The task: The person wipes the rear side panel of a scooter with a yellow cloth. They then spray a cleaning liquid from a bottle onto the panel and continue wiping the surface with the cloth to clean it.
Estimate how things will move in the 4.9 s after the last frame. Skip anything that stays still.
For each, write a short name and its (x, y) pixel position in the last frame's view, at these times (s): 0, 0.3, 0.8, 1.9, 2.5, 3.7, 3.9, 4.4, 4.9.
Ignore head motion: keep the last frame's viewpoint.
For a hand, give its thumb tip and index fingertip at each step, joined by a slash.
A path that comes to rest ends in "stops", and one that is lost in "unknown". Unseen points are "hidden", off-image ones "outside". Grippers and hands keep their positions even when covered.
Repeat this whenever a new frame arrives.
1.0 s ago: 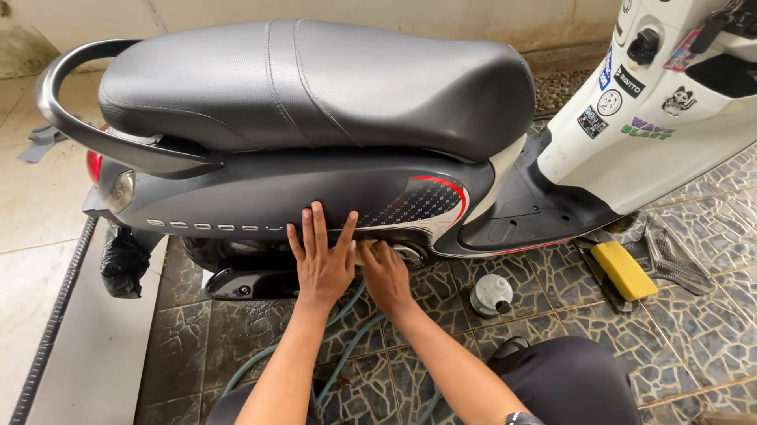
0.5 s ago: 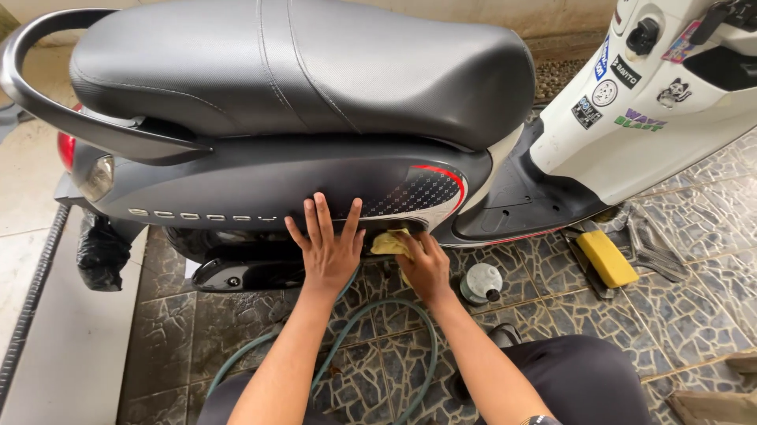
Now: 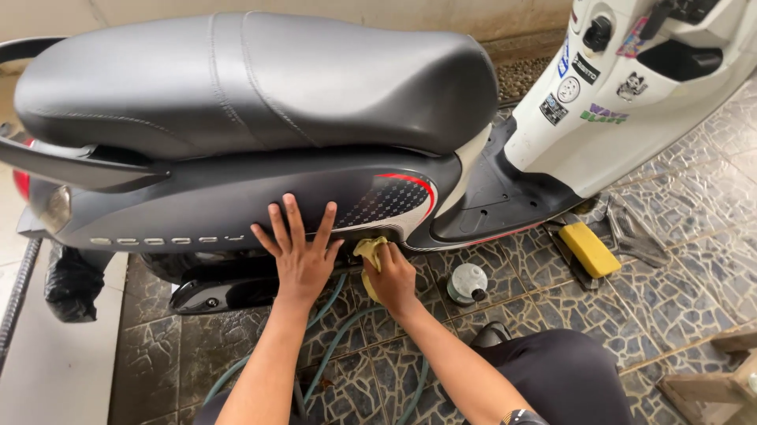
yellow cloth: (370, 254) (376, 255) (397, 259) (236, 222) (352, 196) (383, 227) (401, 236) (398, 264) (408, 259)
left hand: (339, 236)/(334, 204) (371, 234)/(377, 205) (379, 225)/(377, 191) (232, 254)/(214, 217) (334, 224)/(323, 191) (369, 232)/(369, 200) (370, 227)/(365, 197) (377, 223)/(363, 196) (388, 225)/(386, 199)
right hand: (367, 256)/(376, 248) (385, 256)/(381, 245) (398, 255)/(404, 246) (247, 229)/(245, 209) (345, 207)/(362, 192) (382, 233)/(388, 221) (398, 241)/(410, 226) (413, 242)/(401, 246) (409, 253)/(412, 251)

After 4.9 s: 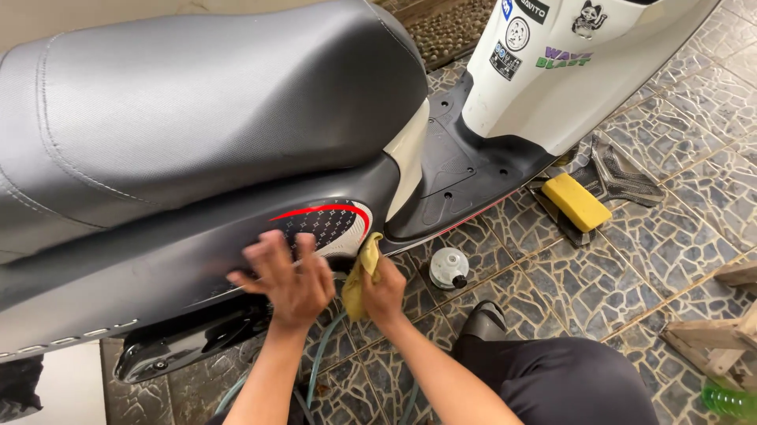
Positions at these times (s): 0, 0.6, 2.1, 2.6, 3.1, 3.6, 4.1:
yellow cloth: (363, 272) (393, 250) (241, 251) (18, 320) (2, 331) outside outside
left hand: (316, 254)/(302, 230) (360, 235)/(369, 206) (166, 326)/(118, 305) (55, 371)/outside (93, 342)/(14, 350) (53, 367)/outside outside
right hand: (363, 265)/(366, 262) (396, 244)/(397, 235) (260, 257)/(236, 224) (7, 336)/outside outside outside outside

